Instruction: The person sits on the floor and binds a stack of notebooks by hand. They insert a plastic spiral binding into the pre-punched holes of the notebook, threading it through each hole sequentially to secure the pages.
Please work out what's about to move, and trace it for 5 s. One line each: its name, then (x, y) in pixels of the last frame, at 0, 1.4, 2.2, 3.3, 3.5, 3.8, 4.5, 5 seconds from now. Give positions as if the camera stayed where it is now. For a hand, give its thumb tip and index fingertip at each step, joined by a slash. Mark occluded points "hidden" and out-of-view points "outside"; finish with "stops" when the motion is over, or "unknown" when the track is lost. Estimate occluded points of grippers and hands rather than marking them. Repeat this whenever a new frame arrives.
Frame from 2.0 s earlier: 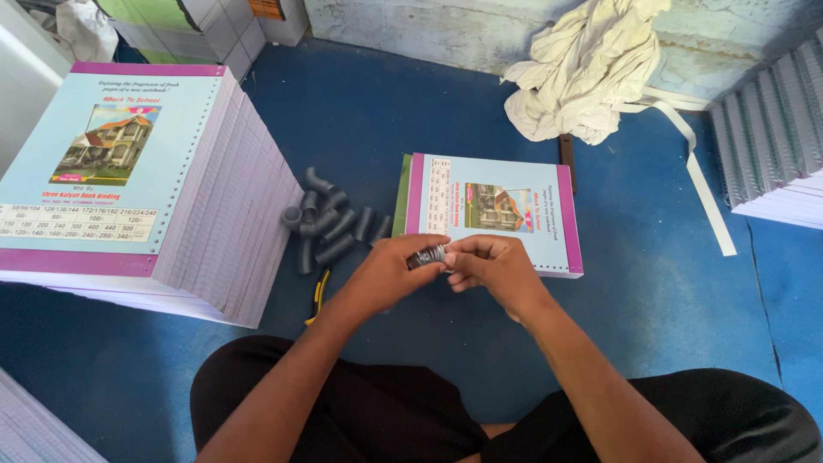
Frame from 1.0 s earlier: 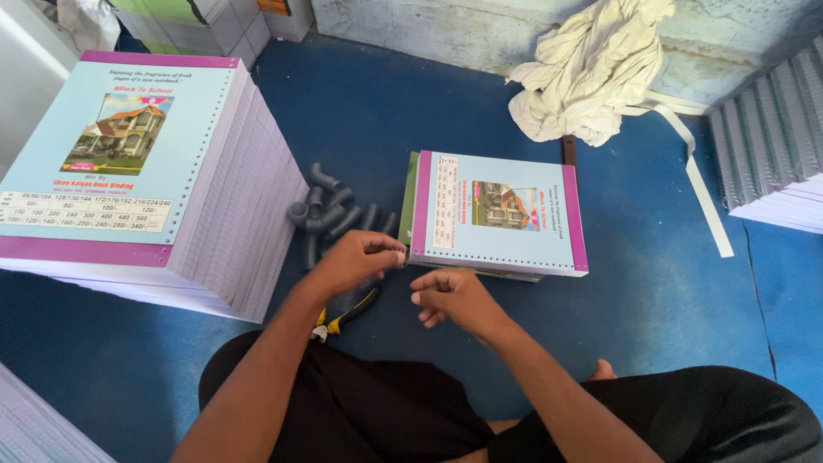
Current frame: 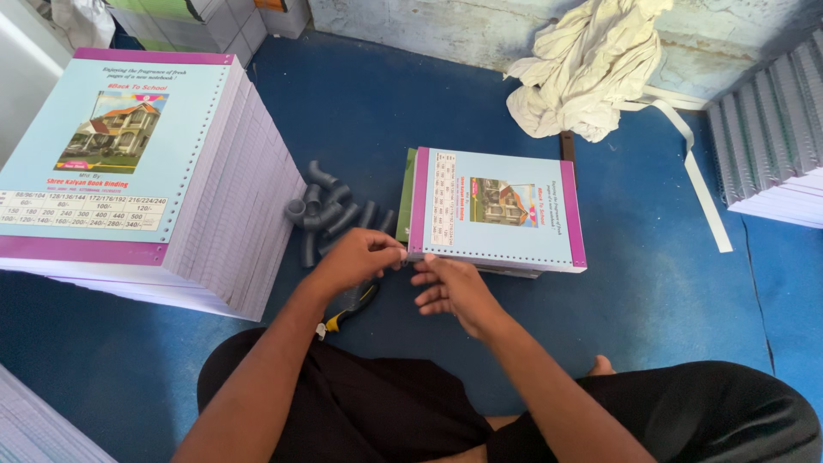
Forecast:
dark grey plastic spiral coil: (369, 280) (368, 283) (376, 278) (381, 279) (376, 282) (382, 280) (382, 285) (387, 287)
right hand: (428, 255)/(417, 270) (412, 250)/(396, 267) (416, 250)/(401, 271) (418, 253)/(399, 281) (419, 252)/(399, 284) (417, 253)/(401, 282) (419, 247)/(406, 281) (418, 244)/(403, 277)

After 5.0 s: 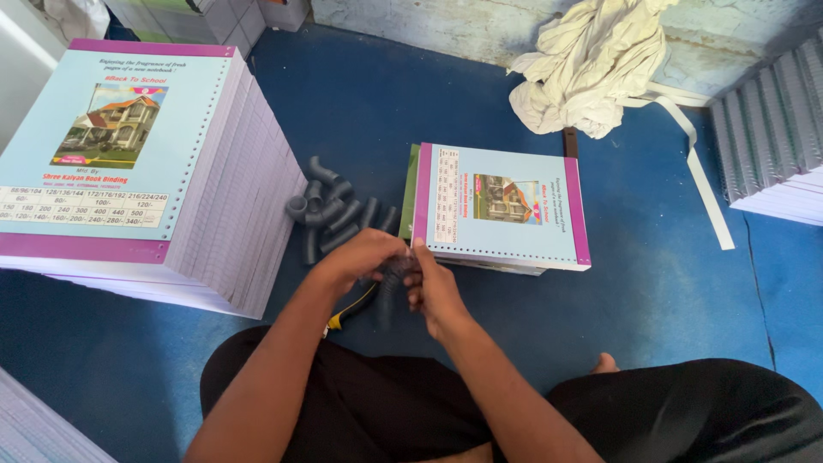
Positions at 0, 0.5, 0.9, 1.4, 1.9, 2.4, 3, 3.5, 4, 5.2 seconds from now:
dark grey plastic spiral coil: (390, 283) (379, 278) stops
left hand: (410, 247)/(410, 260) (410, 250)/(405, 249) (411, 243)/(402, 249) (404, 239)/(401, 249) (406, 254)/(399, 243) (410, 262)/(404, 244) (406, 249)/(404, 241) (408, 253)/(402, 237) (414, 259)/(409, 252) (415, 254)/(414, 256)
right hand: (421, 241)/(405, 273) (418, 241)/(410, 270) (418, 242)/(413, 265) (413, 249)/(410, 260) (413, 254)/(411, 262) (411, 262)/(415, 268) (418, 247)/(415, 263) (427, 255)/(421, 263) (421, 260)/(419, 257) (426, 246)/(419, 256)

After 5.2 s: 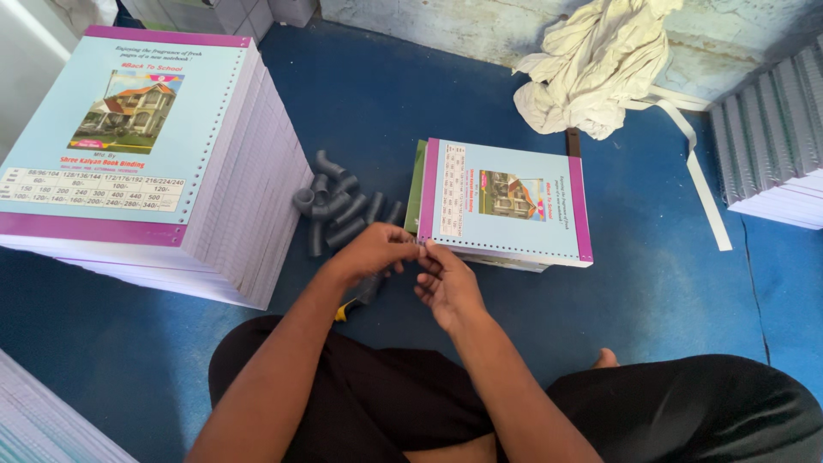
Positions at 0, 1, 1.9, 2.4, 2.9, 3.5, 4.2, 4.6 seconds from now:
left hand: (420, 250)/(419, 253) (427, 239)/(426, 257) (423, 230)/(428, 253) (423, 230)/(430, 248) (424, 230)/(428, 249) (422, 228)/(423, 246) (422, 225)/(425, 244) (431, 243)/(426, 249)
right hand: (431, 243)/(424, 253) (433, 248)/(422, 256) (428, 246)/(418, 256) (432, 247)/(420, 253) (416, 263)/(422, 274) (571, 203)/(603, 195) (566, 223)/(571, 223) (570, 213)/(596, 194)

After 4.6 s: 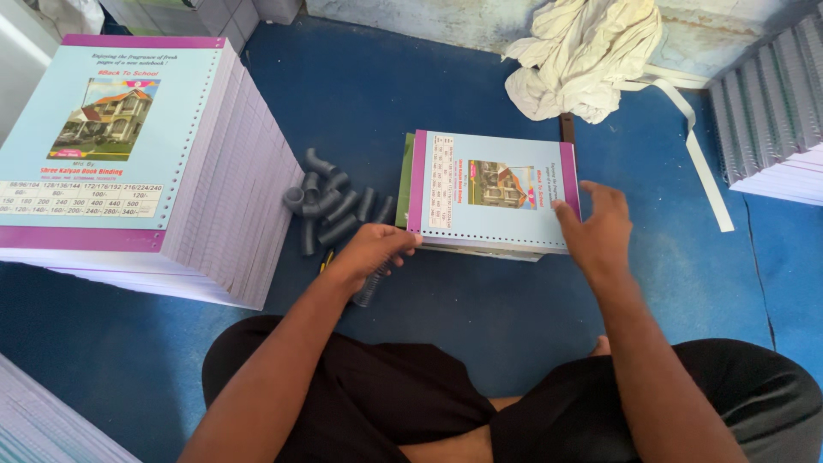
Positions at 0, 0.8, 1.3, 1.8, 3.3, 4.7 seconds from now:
left hand: (419, 240)/(415, 247) (411, 221)/(416, 241) (410, 222)/(416, 240) (409, 223)/(416, 242) (410, 245)/(398, 228) (404, 227)/(400, 237)
right hand: (559, 204)/(585, 184) (518, 206)/(527, 198) (413, 246)/(405, 250) (419, 240)/(407, 247) (422, 228)/(419, 237) (413, 236)/(422, 235)

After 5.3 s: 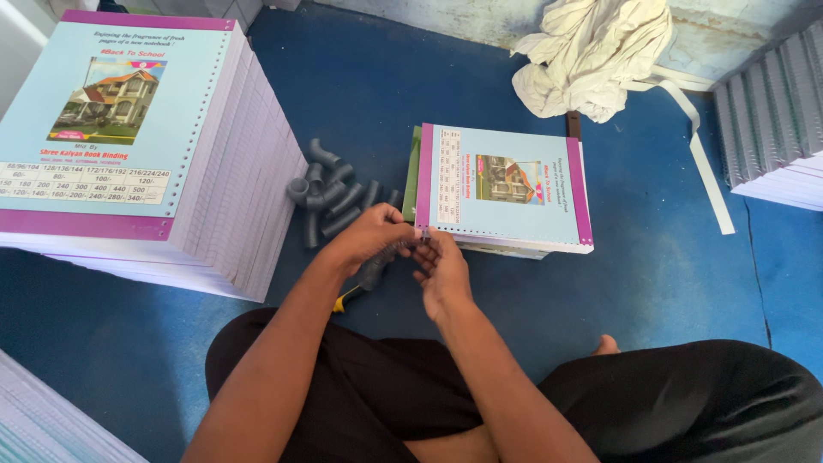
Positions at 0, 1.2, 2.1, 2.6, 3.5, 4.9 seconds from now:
right hand: (436, 229)/(424, 240) (444, 233)/(428, 245) (430, 240)/(429, 243) (428, 244)/(426, 242) (440, 237)/(438, 244) (428, 249)/(427, 248)

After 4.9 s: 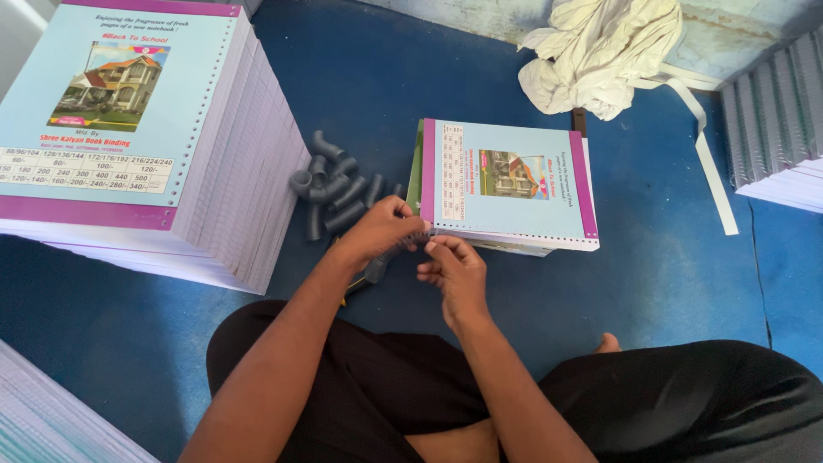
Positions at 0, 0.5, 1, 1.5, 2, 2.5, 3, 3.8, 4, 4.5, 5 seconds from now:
dark grey plastic spiral coil: (391, 252) (391, 254) (390, 252) (386, 253) (391, 251) (392, 246) (407, 240) (404, 241) (399, 244) stops
left hand: (425, 222)/(414, 220) (425, 228)/(414, 217) (423, 223)/(407, 217) (423, 222)/(409, 221) (425, 241)/(415, 217) (423, 215)/(414, 223) (427, 214)/(419, 209) (429, 211)/(422, 215) (425, 244)/(423, 212) (424, 234)/(416, 214) (427, 237)/(416, 222)
right hand: (431, 244)/(431, 243) (439, 234)/(433, 239) (438, 225)/(427, 238) (439, 222)/(423, 241) (442, 219)/(423, 244) (436, 219)/(424, 233) (441, 221)/(424, 232) (437, 221)/(421, 231) (442, 221)/(424, 234) (442, 213)/(422, 235) (445, 225)/(426, 234)

